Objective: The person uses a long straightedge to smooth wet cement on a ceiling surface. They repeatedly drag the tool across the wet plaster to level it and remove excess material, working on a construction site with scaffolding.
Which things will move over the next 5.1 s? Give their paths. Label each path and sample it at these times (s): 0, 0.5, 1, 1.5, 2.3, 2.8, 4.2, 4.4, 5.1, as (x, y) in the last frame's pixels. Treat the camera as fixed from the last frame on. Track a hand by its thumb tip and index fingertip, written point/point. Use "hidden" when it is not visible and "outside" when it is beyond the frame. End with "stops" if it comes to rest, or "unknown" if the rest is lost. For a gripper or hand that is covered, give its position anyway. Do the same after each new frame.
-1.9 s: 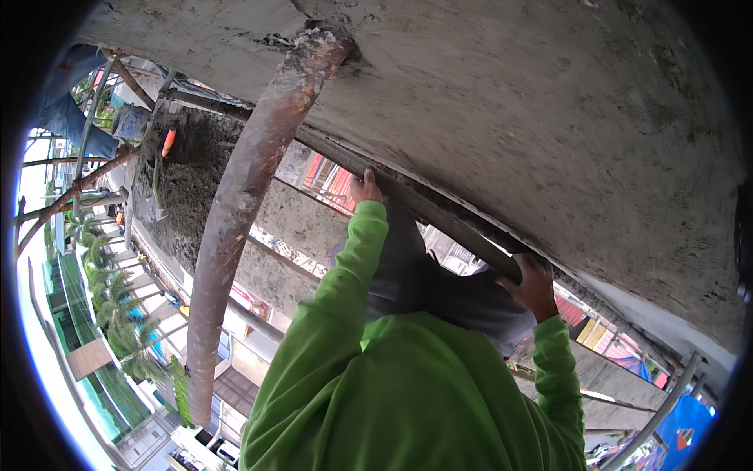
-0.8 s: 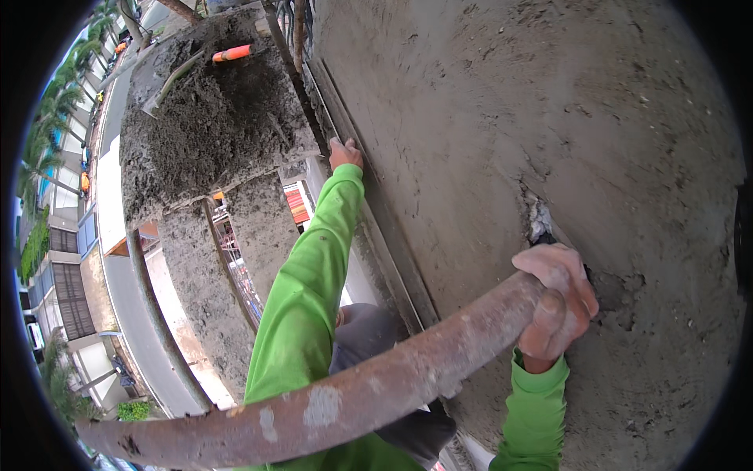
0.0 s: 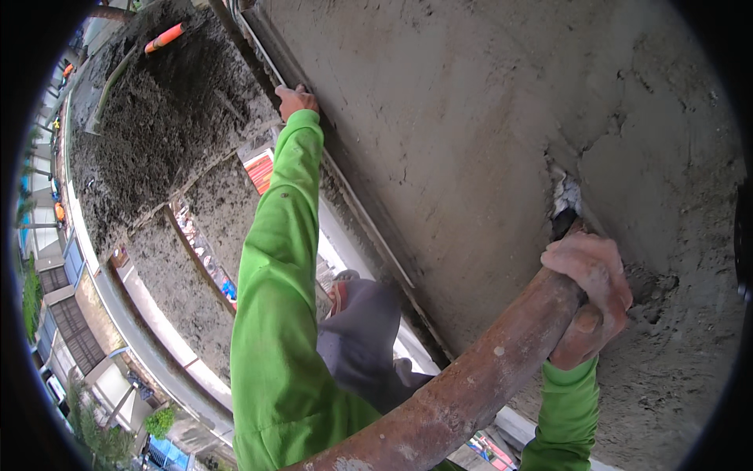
long metal straightedge: (332, 148) (358, 179) (397, 205) (463, 270) (362, 109) (377, 116) (468, 250) (453, 252) (527, 351)
left hand: (279, 89)/(297, 88) (339, 118)/(323, 121) (388, 184)/(372, 177) (459, 257)/(430, 245) (325, 41)/(309, 41) (341, 41)/(326, 46) (433, 169)/(422, 152) (369, 84)/(363, 92) (495, 268)/(481, 244)
right hand: (588, 314)/(559, 254) (577, 308)/(564, 253) (578, 277)/(566, 255) (575, 266)/(564, 253) (566, 273)/(568, 263) (568, 278)/(571, 264) (508, 352)/(495, 341) (500, 341)/(488, 330) (543, 400)/(532, 395)

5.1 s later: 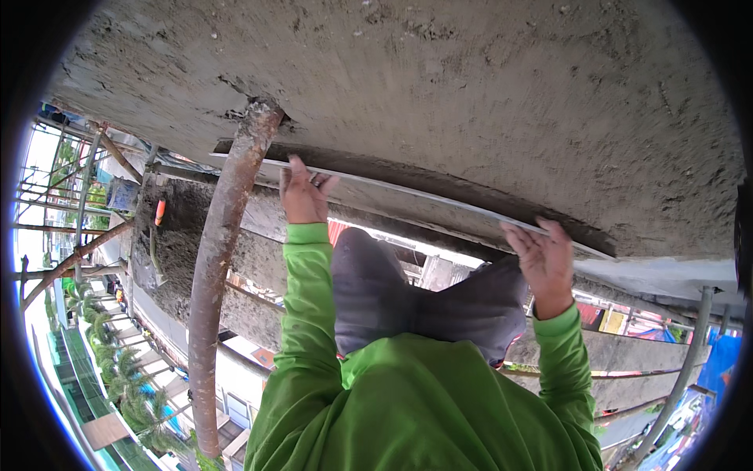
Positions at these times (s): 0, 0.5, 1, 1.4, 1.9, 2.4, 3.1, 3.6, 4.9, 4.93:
long metal straightedge: (418, 180) (468, 222) (482, 222) (514, 234) (528, 231) (478, 197) (455, 196) (505, 207) (351, 150) (354, 151)
left hand: (295, 160)/(298, 155) (352, 196)/(359, 194) (359, 187)/(367, 185) (434, 215)/(440, 213) (427, 206)/(434, 209) (317, 159)/(329, 158) (294, 160)/(297, 161) (394, 171)/(402, 176) (183, 105)/(180, 107) (185, 105)/(182, 106)
right hand: (544, 219)/(529, 223) (564, 258)/(552, 252) (567, 249)/(557, 245) (607, 267)/(597, 263) (626, 261)/(623, 257) (606, 240)/(599, 235) (583, 241)/(577, 239) (654, 275)/(651, 270) (482, 202)/(471, 199) (488, 202)/(479, 200)

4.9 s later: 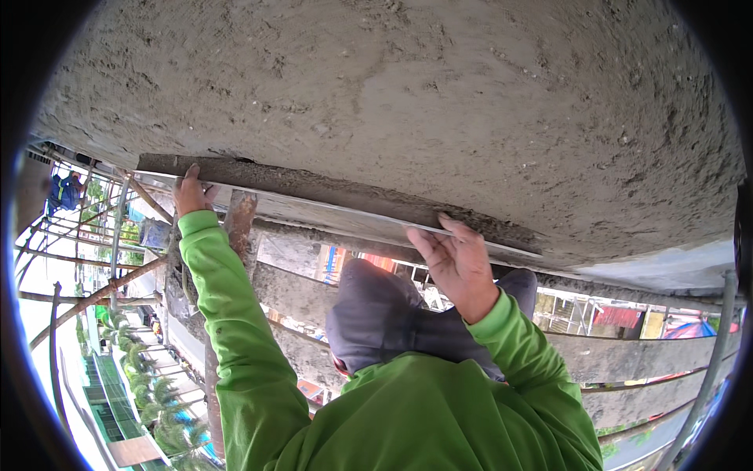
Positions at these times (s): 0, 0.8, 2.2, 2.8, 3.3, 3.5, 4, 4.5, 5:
long metal straightedge: (326, 192) (336, 198) (460, 165) (574, 263) (542, 249) (506, 239) (394, 215) (340, 231) (292, 279)
left hand: (194, 164)/(193, 164) (203, 179)/(207, 175) (357, 191)/(345, 164) (508, 259)/(511, 259) (462, 249)/(467, 248) (424, 239)/(429, 239) (309, 214)/(317, 212) (274, 228)/(277, 222) (259, 294)/(258, 286)
right hand: (450, 222)/(442, 220) (480, 251)/(479, 242) (686, 253)/(674, 236) (682, 271)/(677, 267) (663, 254)/(658, 246) (643, 246)/(637, 238) (547, 226)/(540, 220) (473, 249)/(464, 244) (351, 275)/(345, 272)

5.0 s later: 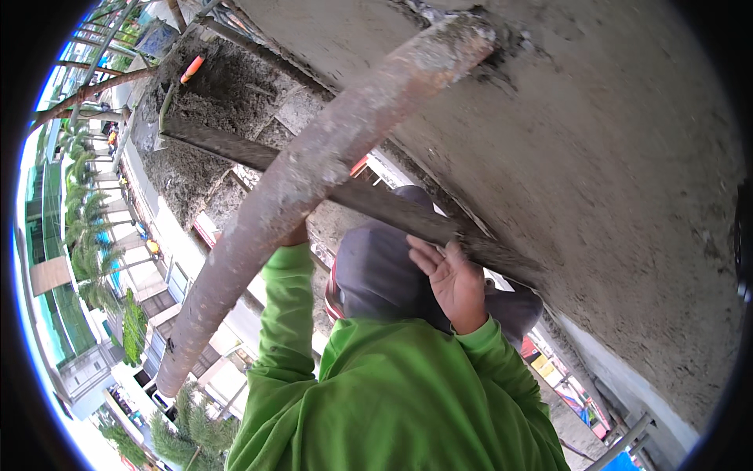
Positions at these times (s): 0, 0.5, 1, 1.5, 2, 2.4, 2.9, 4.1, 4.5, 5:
long metal straightedge: (359, 194) (262, 197) (118, 170) (67, 214) (143, 191) (276, 229) (472, 275) (457, 198) (486, 229) (502, 246)
left hand: (289, 184)/(288, 170) (167, 217)/(171, 213) (102, 220)/(98, 220) (86, 187)/(73, 199) (130, 227)/(121, 231) (216, 224)/(216, 215) (442, 260)/(438, 245) (396, 130)/(389, 127) (431, 164)/(428, 164) (456, 191)/(455, 188)
right hand: (455, 245)/(439, 228) (481, 279)/(471, 274) (481, 280)/(473, 279) (484, 286)/(478, 282) (482, 284)/(476, 283) (456, 302)/(453, 294) (506, 307)/(497, 293) (515, 261)/(510, 252) (520, 282)/(533, 287) (537, 298)/(554, 307)

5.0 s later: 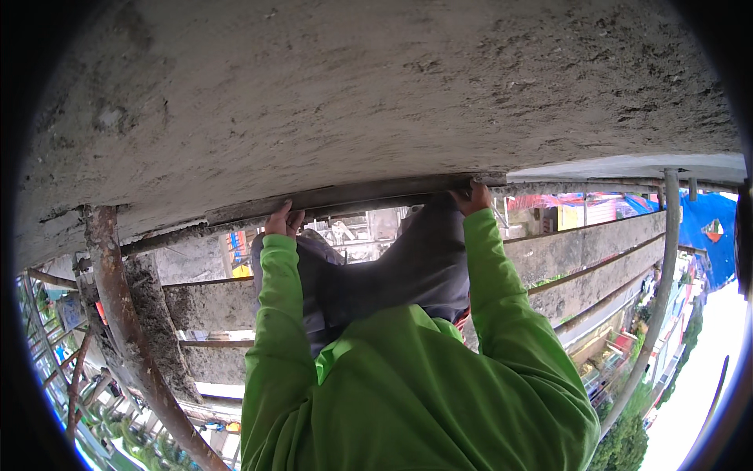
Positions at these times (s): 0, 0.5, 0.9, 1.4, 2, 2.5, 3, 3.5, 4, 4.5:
long metal straightedge: (365, 194) (360, 194) (425, 187) (349, 195) (522, 181) (555, 180) (518, 172) (476, 175) (406, 183) (313, 191)
left hand: (287, 203)/(287, 201) (271, 207)/(269, 203) (345, 195)/(338, 198) (261, 208)/(255, 209) (432, 192)/(441, 191) (461, 181)/(470, 183) (416, 181)/(425, 182) (379, 187)/(387, 188) (310, 196)/(317, 195) (220, 208)/(228, 206)
right hand: (450, 191)/(472, 182) (451, 191)/(471, 180) (515, 187)/(529, 175) (455, 192)/(474, 181) (619, 182)/(628, 171) (657, 174)/(655, 173) (635, 170)/(636, 167) (598, 177)/(617, 163) (541, 180)/(557, 161) (483, 179)/(502, 161)

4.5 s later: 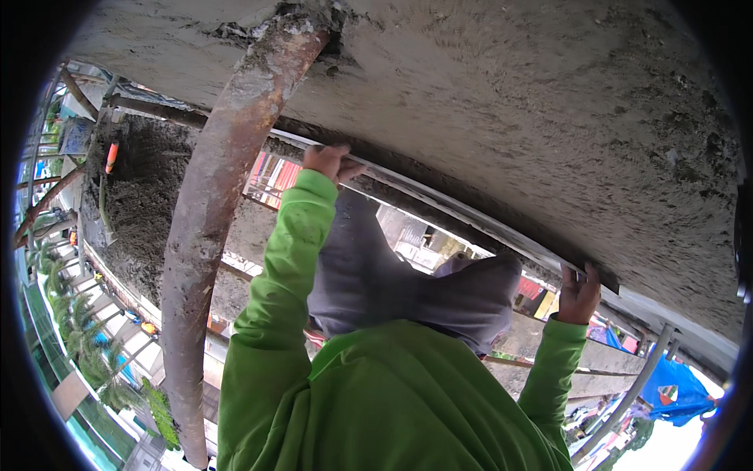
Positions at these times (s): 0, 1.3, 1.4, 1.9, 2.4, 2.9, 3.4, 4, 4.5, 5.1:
long metal straightedge: (453, 194) (552, 248) (551, 246) (541, 243) (564, 259) (579, 268) (511, 206) (548, 253) (511, 220) (373, 145)
left hand: (343, 144)/(344, 146) (432, 194)/(438, 197) (421, 192)/(426, 196) (417, 190)/(418, 191) (433, 199)/(440, 201) (472, 219)/(475, 221) (354, 145)/(358, 148) (455, 213)/(454, 217) (391, 164)/(394, 167) (220, 107)/(236, 100)
right hand: (568, 267)/(588, 263) (627, 306)/(643, 297) (631, 304)/(644, 299) (635, 301)/(642, 302) (644, 307)/(644, 314) (665, 318)/(667, 318) (624, 296)/(643, 291) (639, 306)/(646, 305) (625, 290)/(634, 288) (542, 242)/(536, 239)

